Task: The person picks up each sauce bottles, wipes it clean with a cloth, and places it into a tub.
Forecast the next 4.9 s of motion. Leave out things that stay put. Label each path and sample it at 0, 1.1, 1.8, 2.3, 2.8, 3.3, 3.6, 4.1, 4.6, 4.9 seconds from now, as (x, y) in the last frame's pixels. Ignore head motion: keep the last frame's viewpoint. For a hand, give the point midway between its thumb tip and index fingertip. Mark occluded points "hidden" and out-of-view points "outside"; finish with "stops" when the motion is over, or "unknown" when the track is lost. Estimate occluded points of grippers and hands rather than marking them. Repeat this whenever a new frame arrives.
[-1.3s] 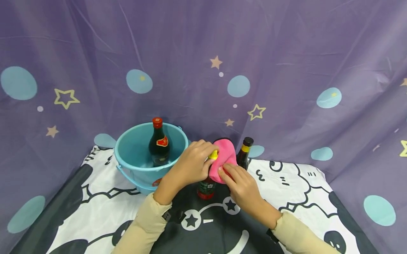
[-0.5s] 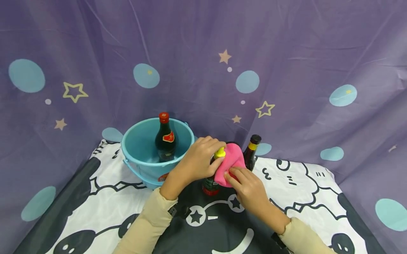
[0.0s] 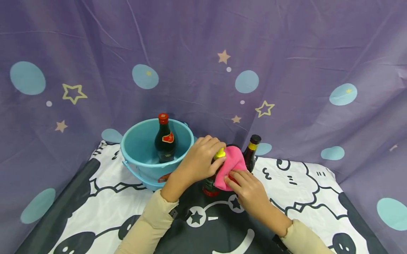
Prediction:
pink cloth: (231, 165) (232, 169) (233, 169) (232, 172) (231, 174) (231, 182) (231, 182) (242, 181) (246, 164) (247, 153)
right hand: (224, 180) (224, 184) (224, 184) (222, 188) (221, 190) (221, 199) (223, 201) (241, 176) (252, 156) (253, 147)

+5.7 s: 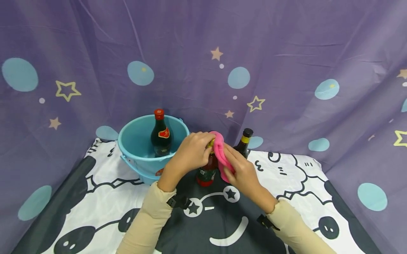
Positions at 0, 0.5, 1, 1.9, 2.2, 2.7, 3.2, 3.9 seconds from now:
pink cloth: (221, 155) (219, 147) (221, 147) (222, 157) (222, 160) (221, 164) (220, 169) (217, 174)
right hand: (219, 156) (215, 162) (218, 162) (215, 173) (216, 177) (212, 180) (210, 186) (220, 182)

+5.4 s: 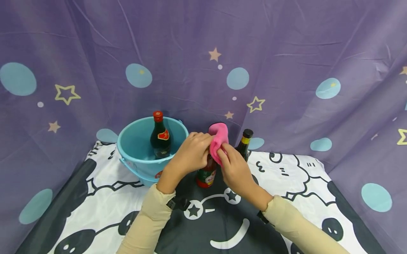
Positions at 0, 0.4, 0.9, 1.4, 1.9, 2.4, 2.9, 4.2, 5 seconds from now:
pink cloth: (219, 141) (222, 141) (225, 146) (226, 145) (226, 151) (225, 155) (226, 156) (224, 171) (234, 161)
right hand: (216, 154) (217, 156) (214, 163) (213, 161) (215, 168) (216, 173) (216, 172) (214, 188) (239, 155)

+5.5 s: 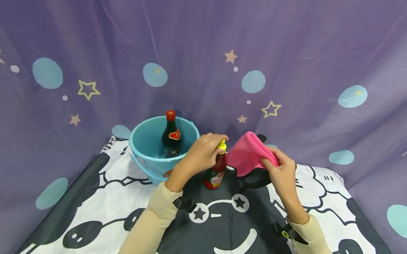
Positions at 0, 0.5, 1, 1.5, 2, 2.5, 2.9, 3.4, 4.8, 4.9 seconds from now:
pink cloth: (249, 154) (228, 148) (227, 145) (230, 145) (232, 149) (233, 155) (233, 161) (231, 172) (251, 152) (250, 147)
right hand: (257, 151) (229, 155) (223, 156) (223, 157) (223, 162) (222, 171) (222, 177) (218, 191) (260, 149) (257, 147)

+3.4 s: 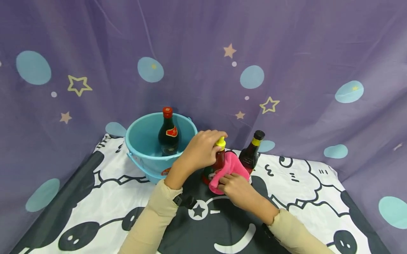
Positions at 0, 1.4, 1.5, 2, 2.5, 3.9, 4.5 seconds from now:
pink cloth: (230, 169) (251, 149) (250, 144) (228, 158) (226, 147) (230, 163) (231, 169)
right hand: (217, 188) (259, 146) (257, 144) (220, 160) (224, 158) (223, 177) (220, 183)

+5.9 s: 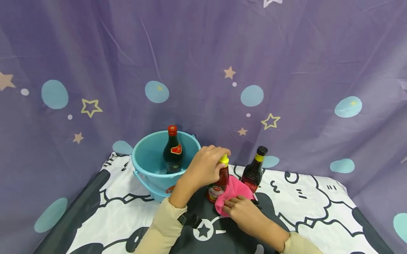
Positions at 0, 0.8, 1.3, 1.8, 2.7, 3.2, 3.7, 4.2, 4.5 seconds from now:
pink cloth: (233, 192) (234, 193) (233, 193) (232, 193) (248, 155) (231, 157) (231, 154) (232, 156) (233, 158)
right hand: (223, 210) (223, 212) (223, 212) (230, 206) (256, 154) (225, 168) (224, 169) (225, 174) (225, 176)

